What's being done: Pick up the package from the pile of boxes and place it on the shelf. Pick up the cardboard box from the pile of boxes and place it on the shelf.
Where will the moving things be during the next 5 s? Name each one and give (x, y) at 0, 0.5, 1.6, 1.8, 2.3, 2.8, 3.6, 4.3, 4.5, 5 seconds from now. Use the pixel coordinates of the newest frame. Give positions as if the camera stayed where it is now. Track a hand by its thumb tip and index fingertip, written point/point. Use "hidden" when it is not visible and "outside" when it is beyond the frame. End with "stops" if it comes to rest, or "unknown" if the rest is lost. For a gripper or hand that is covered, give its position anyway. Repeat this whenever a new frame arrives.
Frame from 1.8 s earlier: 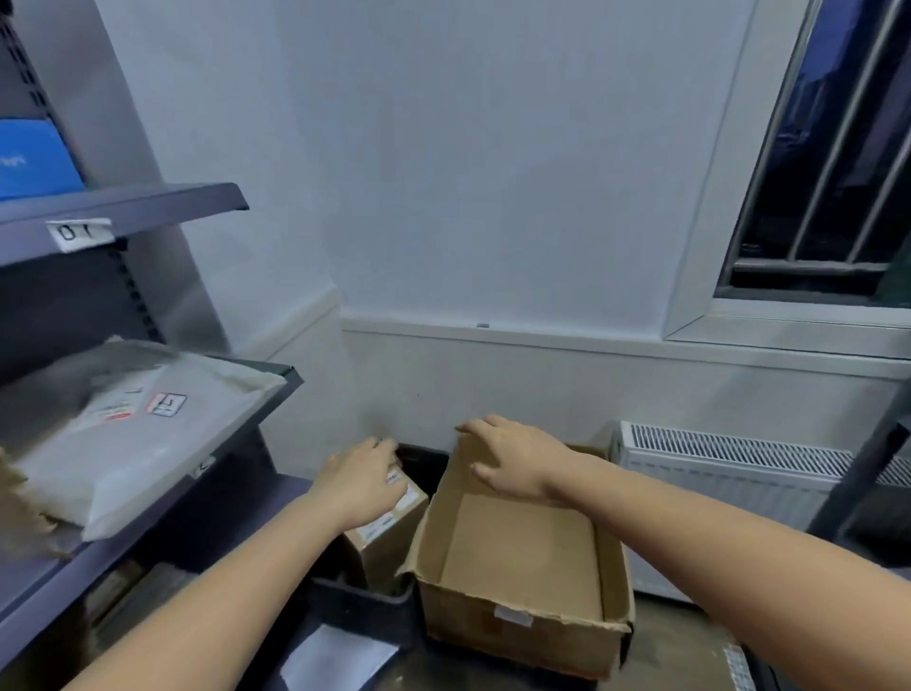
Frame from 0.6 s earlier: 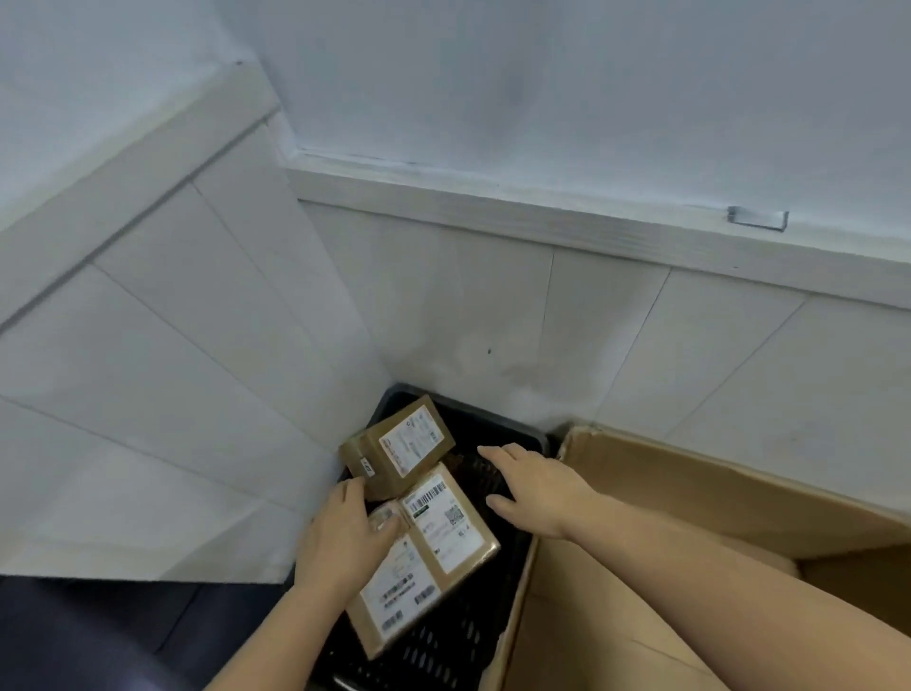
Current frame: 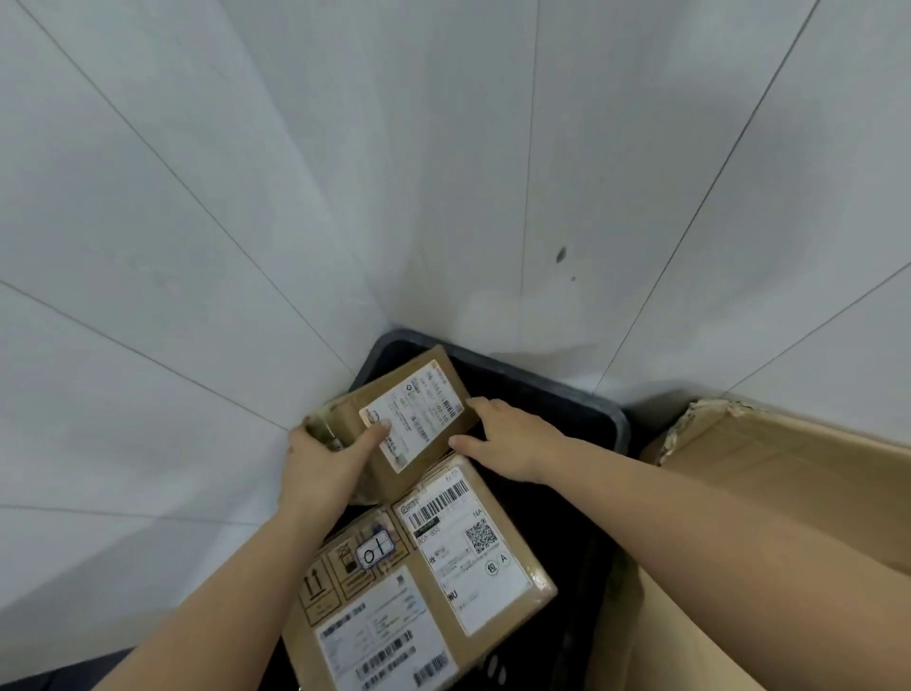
small brown cardboard package: (399, 423) (396, 400) hidden hidden hidden hidden hidden hidden hidden hidden
left hand: (388, 426)/(324, 427) (373, 374)/(324, 406) unknown
right hand: (447, 435)/(460, 398) (455, 392)/(476, 346) unknown

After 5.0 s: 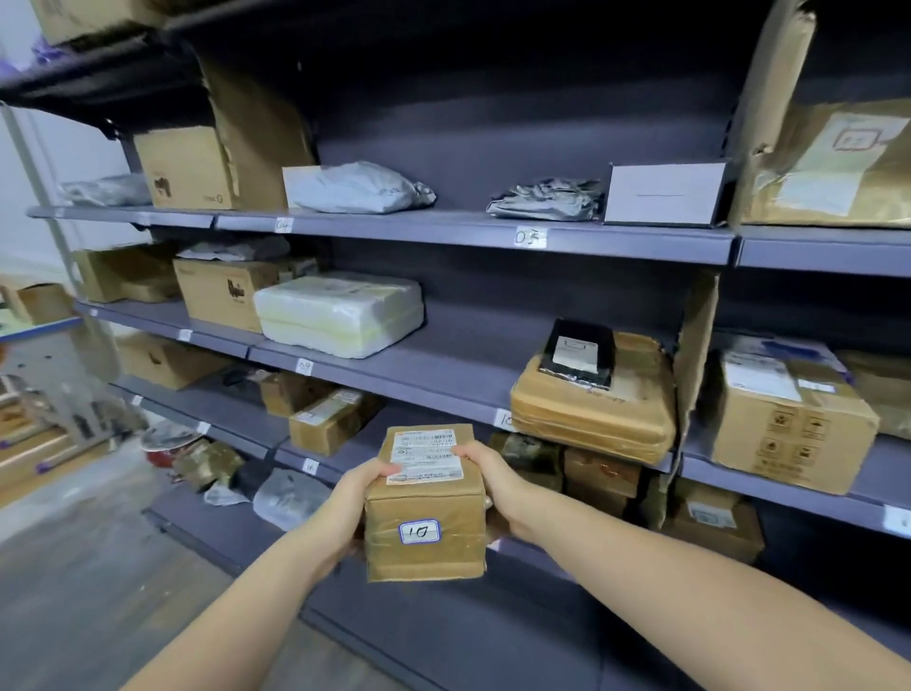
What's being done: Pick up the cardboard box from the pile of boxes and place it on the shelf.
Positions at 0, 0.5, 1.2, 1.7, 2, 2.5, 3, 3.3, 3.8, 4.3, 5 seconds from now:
small brown cardboard package: (426, 503) (438, 383) (522, 315) (543, 306) (511, 316) (511, 336) (506, 331) (490, 327) (490, 327) hidden hidden
left hand: (403, 464)/(417, 478) (419, 355)/(433, 365) (511, 291)/(516, 307) (531, 283)/(532, 290) (500, 293)/(505, 306) (499, 315)/(511, 327) (506, 309)/(499, 318) (496, 317)/(499, 315) (566, 365)/(596, 340) (839, 574)/(908, 546) outside
right hand: (454, 446)/(441, 478) (469, 348)/(459, 371) (559, 293)/(545, 313) (575, 282)/(564, 294) (536, 288)/(540, 290) (537, 320)/(542, 318) (531, 308)/(540, 311) (524, 327)/(536, 304) (591, 384)/(604, 342) (910, 661)/outside unknown

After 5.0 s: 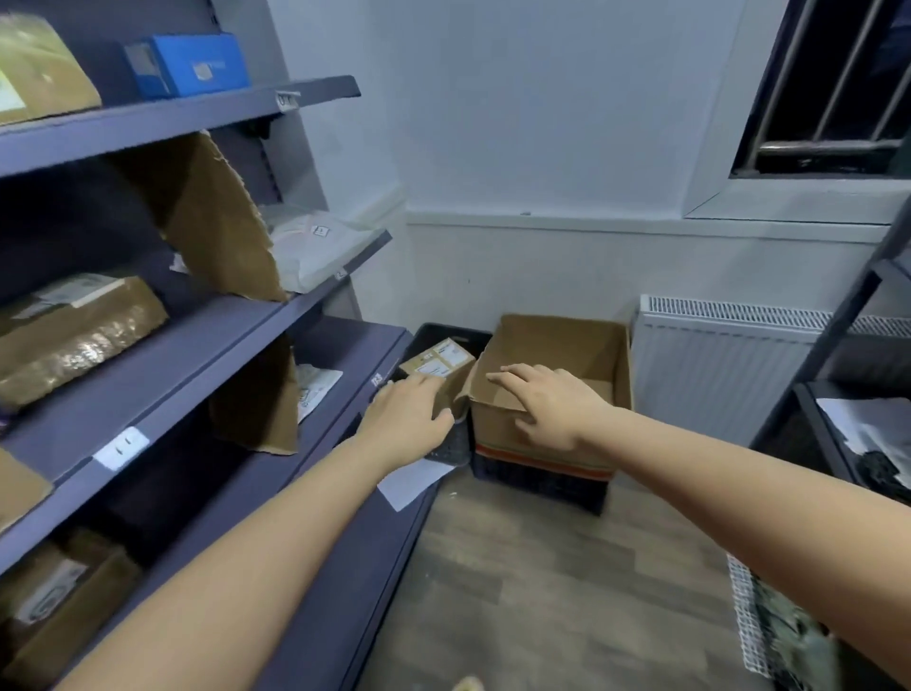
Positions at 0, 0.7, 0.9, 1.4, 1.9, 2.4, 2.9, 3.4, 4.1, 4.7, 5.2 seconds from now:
larger cardboard box with two shipping labels: (440, 370) (440, 370) (440, 370) (440, 370) (440, 370) (439, 365) (439, 373) (443, 343) (468, 294) (484, 298) (483, 325)
left hand: (446, 407)/(442, 384) (454, 317)/(446, 309) (459, 303)/(451, 304) (454, 304)/(443, 297) (437, 341)/(423, 335) (425, 363)/(405, 368) (428, 366)/(403, 376) (434, 333)/(407, 347) (460, 289)/(430, 296) (476, 300)/(447, 314) (473, 339)/(453, 349)
right hand: (515, 411)/(488, 367) (494, 313)/(481, 288) (491, 302)/(478, 284) (485, 295)/(475, 284) (469, 327)/(462, 315) (458, 348)/(458, 337) (456, 360)/(455, 349) (458, 328)/(460, 323) (488, 282)/(492, 276) (506, 278)/(513, 290) (506, 310)/(517, 316)

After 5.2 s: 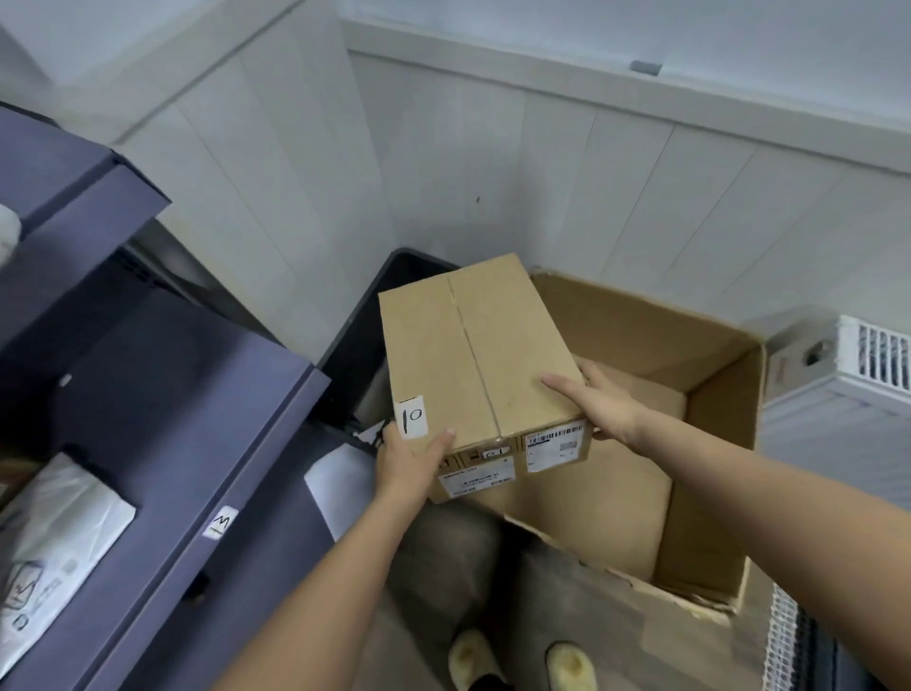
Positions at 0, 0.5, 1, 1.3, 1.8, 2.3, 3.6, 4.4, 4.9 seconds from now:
larger cardboard box with two shipping labels: (481, 378) (505, 385) (510, 389) (513, 385) (566, 391) hidden hidden hidden hidden
left hand: (452, 428)/(409, 423) (498, 466)/(448, 446) (493, 483)/(450, 437) (515, 498)/(453, 444) (603, 680)/(418, 510) unknown
right hand: (541, 371)/(562, 360) (559, 403)/(582, 405) (557, 402)/(570, 394) (571, 399)/(580, 382) (717, 404)/(680, 321) unknown

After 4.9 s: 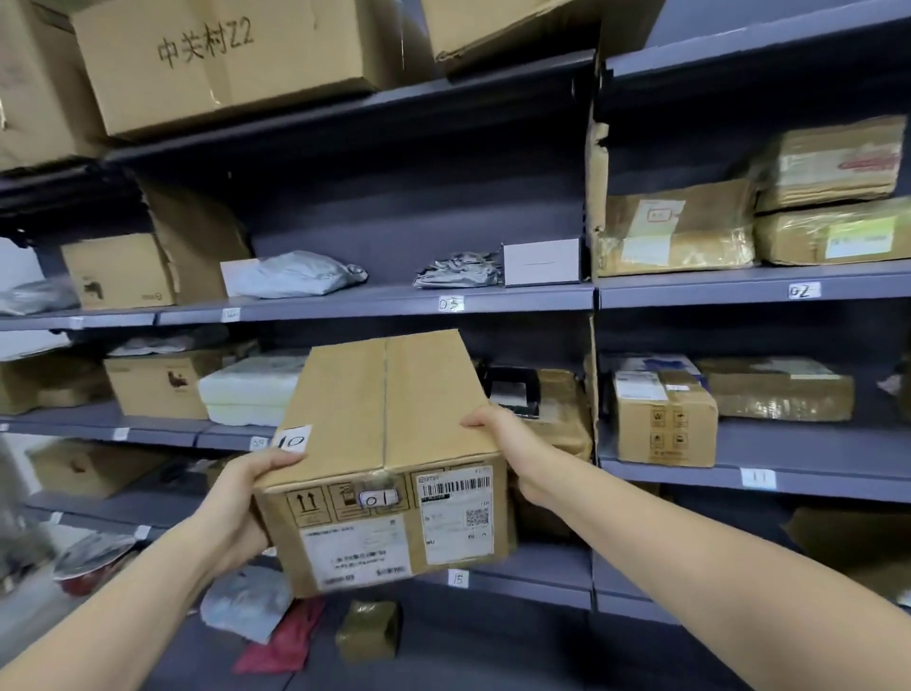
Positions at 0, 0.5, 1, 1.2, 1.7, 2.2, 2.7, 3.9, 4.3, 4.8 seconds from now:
larger cardboard box with two shipping labels: (387, 463) (441, 401) (483, 381) (495, 375) (505, 373) (495, 378) (499, 379) (504, 383) (501, 383) (489, 380)
left hand: (298, 454)/(319, 454) (369, 367)/(393, 373) (439, 350)/(453, 355) (451, 343)/(465, 347) (469, 357)/(469, 341) (464, 362)/(465, 352) (473, 362)/(464, 350) (466, 346)/(462, 354) (463, 341)/(456, 350) (449, 350)/(449, 347)
right hand: (467, 423)/(460, 423) (507, 358)/(506, 374) (548, 345)/(542, 354) (557, 336)/(549, 339) (564, 335)/(566, 338) (552, 335)/(543, 344) (553, 337)/(544, 344) (545, 343)/(549, 340) (547, 346)/(547, 345) (531, 352)/(531, 345)

